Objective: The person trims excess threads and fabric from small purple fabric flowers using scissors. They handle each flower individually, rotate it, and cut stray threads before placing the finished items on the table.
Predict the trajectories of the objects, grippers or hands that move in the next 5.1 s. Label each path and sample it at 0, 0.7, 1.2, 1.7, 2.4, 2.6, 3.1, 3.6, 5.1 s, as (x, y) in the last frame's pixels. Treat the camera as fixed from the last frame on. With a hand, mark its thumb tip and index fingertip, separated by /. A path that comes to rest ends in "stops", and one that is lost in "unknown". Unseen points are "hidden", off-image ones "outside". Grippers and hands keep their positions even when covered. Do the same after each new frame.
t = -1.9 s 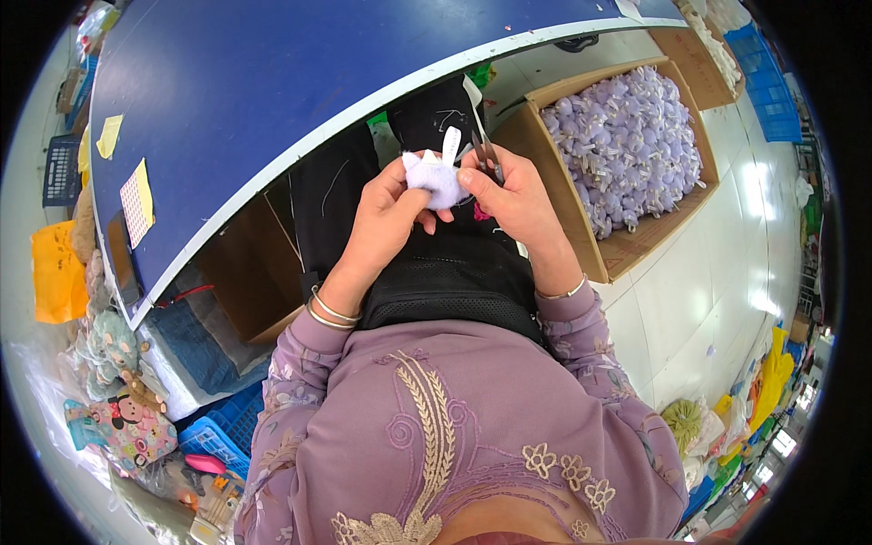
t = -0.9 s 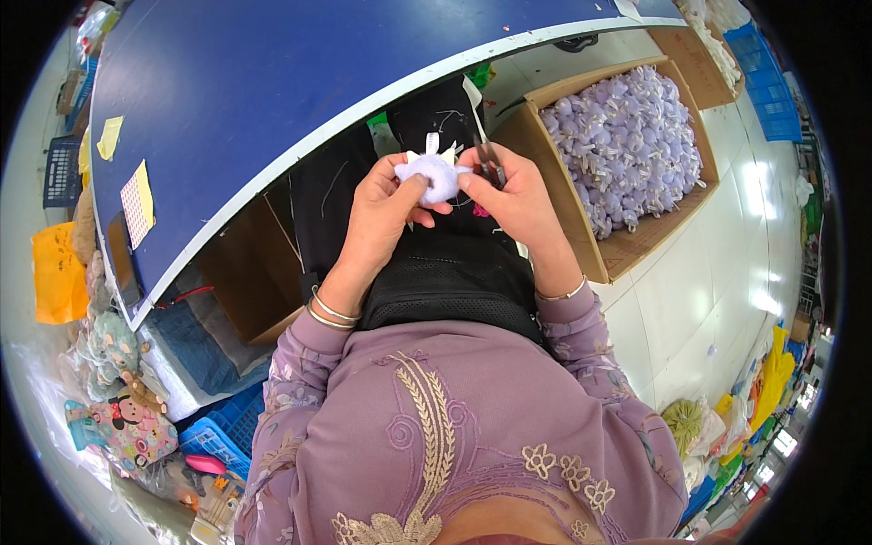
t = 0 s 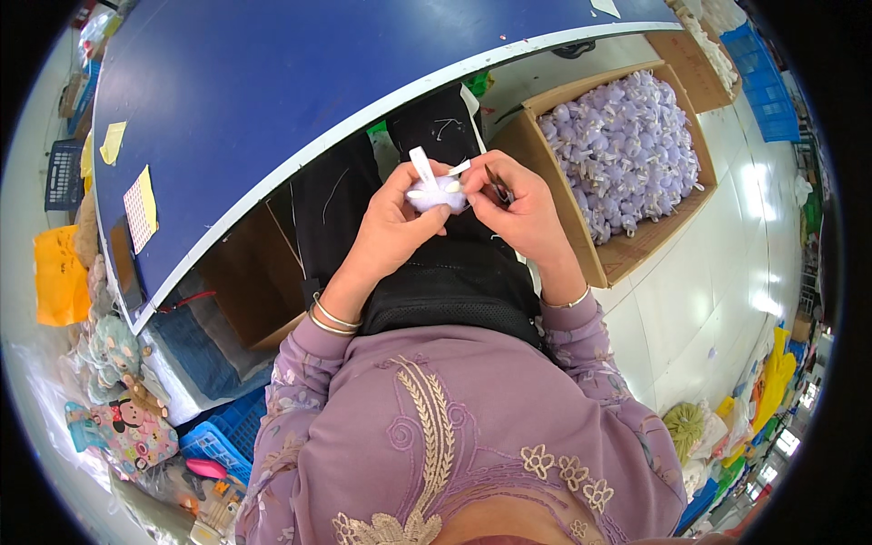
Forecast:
small metal thread snips: (496, 185) (497, 185) (634, 100) outside outside outside (486, 29) hidden (489, 157)
small purple plush piece with white ribbon: (437, 195) (468, 222) hidden hidden hidden hidden hidden hidden hidden
small purple plush piece with white ribbon: hidden hidden hidden hidden outside outside (347, 90) (426, 153) (457, 175)
small purple plush piece with white ribbon: hidden hidden hidden hidden hidden hidden (249, 22) (319, 96) (328, 77)
small purple plush piece with white ribbon: hidden hidden hidden hidden hidden hidden (284, 2) (357, 78) hidden
small purple plush piece with white ribbon: hidden hidden hidden outside outside outside (285, 66) (356, 152) hidden
left hand: (445, 210)/(447, 170) (450, 236)/(467, 169) (381, 111)/(395, 62) outside outside (383, 8)/outside (221, 23)/outside (286, 95)/(331, 51) (358, 92)/(329, 45)
right hand: (473, 196)/(473, 187) (478, 201)/(473, 196) (619, 92)/(604, 95) outside outside/(510, 1) outside (465, 31)/(449, 44) (441, 162)/(418, 128) (485, 187)/(455, 170)

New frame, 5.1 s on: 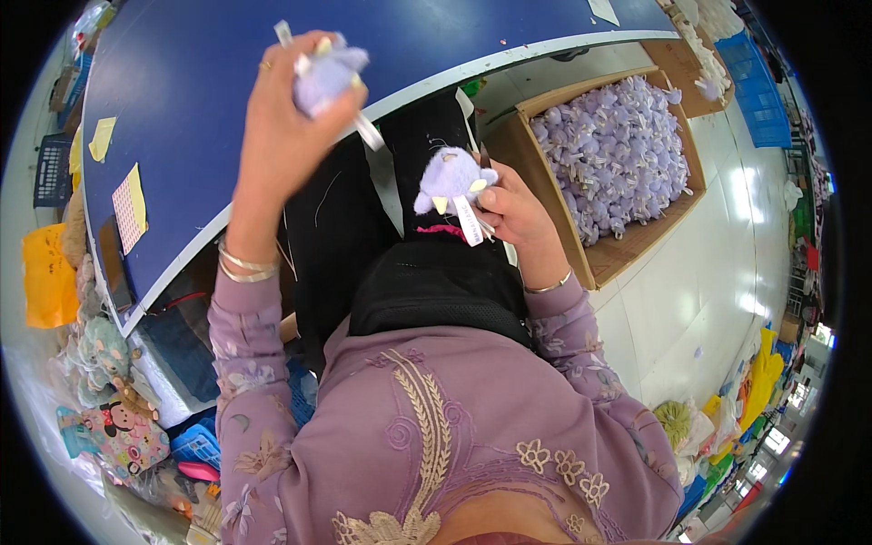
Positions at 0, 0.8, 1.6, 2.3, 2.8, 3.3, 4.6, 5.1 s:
small metal thread snips: (484, 162) (488, 173) (492, 182) (486, 204) (490, 198) (637, 163) (497, 171) (524, 172)
small purple plush piece with white ribbon: (451, 180) (438, 176) (449, 196) (441, 205) (448, 198) (613, 128) hidden hidden
small purple plush piece with white ribbon: (324, 79) (385, 205) (381, 217) (393, 222) (392, 198) (403, 190) (454, 180) (479, 165)
small purple plush piece with white ribbon: hidden (375, 261) (383, 275) (377, 285) (392, 263) (403, 260) (411, 259) (410, 258)
left hand: (355, 95)/(326, 46) (404, 223)/(408, 189) (414, 230)/(414, 203) (423, 240)/(416, 215) (423, 213)/(421, 197) (430, 203)/(442, 193) (432, 185)/(442, 192) (420, 173)/(445, 195)
right hand: (479, 193)/(449, 175) (470, 193)/(459, 158) (460, 202)/(480, 188) (456, 206)/(480, 220) (466, 200)/(485, 219) (618, 153)/(607, 162) (474, 174)/(471, 194) (493, 174)/(496, 171)

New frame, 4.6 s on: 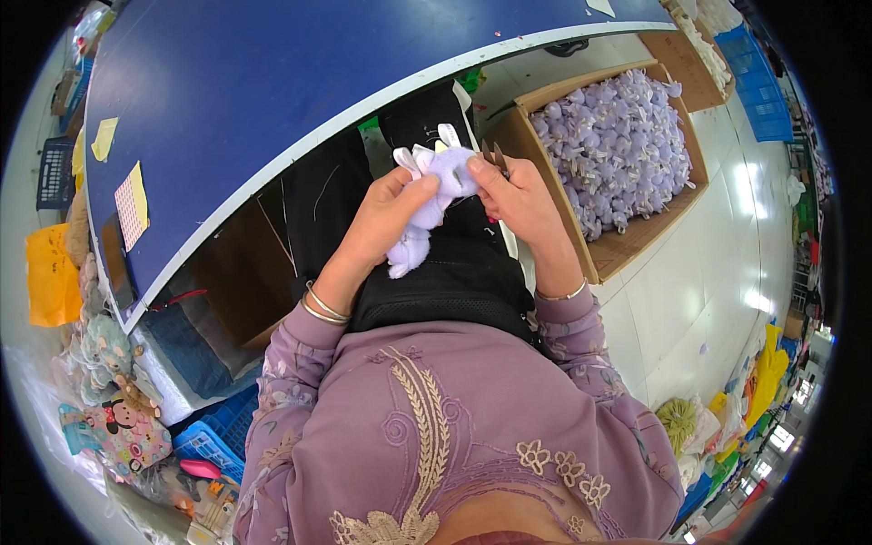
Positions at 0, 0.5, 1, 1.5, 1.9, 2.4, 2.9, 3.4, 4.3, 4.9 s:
small metal thread snips: (495, 161) (523, 162) (511, 179) (483, 172) (483, 165) (482, 169) (484, 163) (481, 166) (484, 173) (520, 182)
small purple plush piece with white ribbon: (452, 170) (478, 156) hidden hidden hidden hidden hidden hidden hidden hidden
small purple plush piece with white ribbon: (426, 208) (430, 205) (437, 191) (446, 188) (437, 196) (427, 172) (437, 165) (430, 175) (448, 180) hidden
small purple plush piece with white ribbon: (409, 248) (409, 247) (411, 242) (414, 244) (411, 244) (413, 236) (413, 238) (410, 236) (412, 245) (410, 210)
left hand: (430, 176)/(441, 183) (418, 163)/(444, 187) (417, 167)/(444, 162) (428, 171)/(454, 184) (427, 170)/(454, 185) (427, 169)/(430, 162) (432, 171)/(430, 154) (417, 168)/(412, 176) (434, 192)/(433, 180) (363, 129)/(400, 136)
right hand: (472, 163)/(469, 185) (492, 164)/(495, 162) (475, 192)/(475, 167) (450, 188)/(455, 172) (454, 175)/(449, 173) (449, 187)/(457, 181) (450, 172)/(452, 177) (445, 182)/(454, 191) (461, 184)/(469, 187) (485, 195)/(487, 166)

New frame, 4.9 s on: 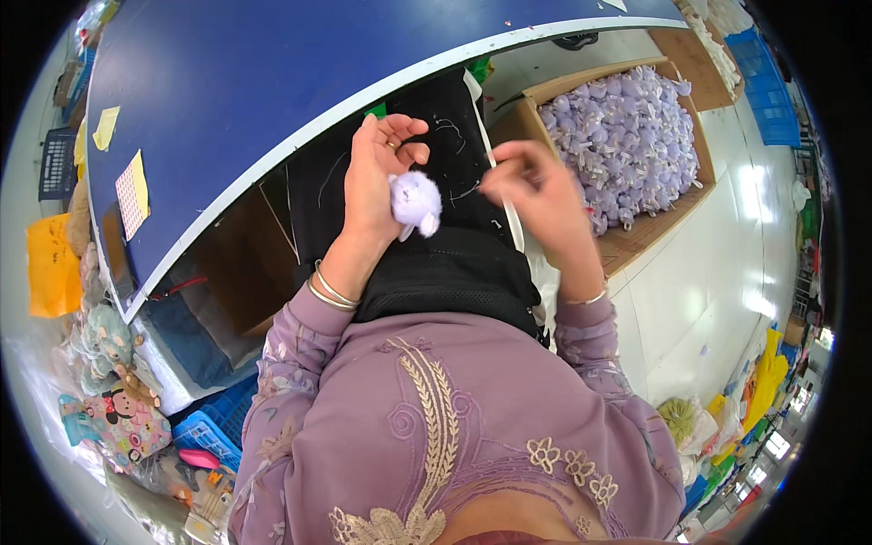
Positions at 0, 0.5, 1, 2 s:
small metal thread snips: (529, 174) (473, 167) (475, 191) (481, 162)
small purple plush piece with white ribbon: (416, 200) (434, 181) (432, 173) (423, 181)
left hand: (369, 117)/(407, 124) (399, 132)/(445, 148) (436, 185)/(441, 154) (414, 154)/(442, 190)
right hand: (493, 187)/(496, 158) (446, 185)/(445, 185) (466, 156)/(454, 184) (453, 171)/(453, 174)

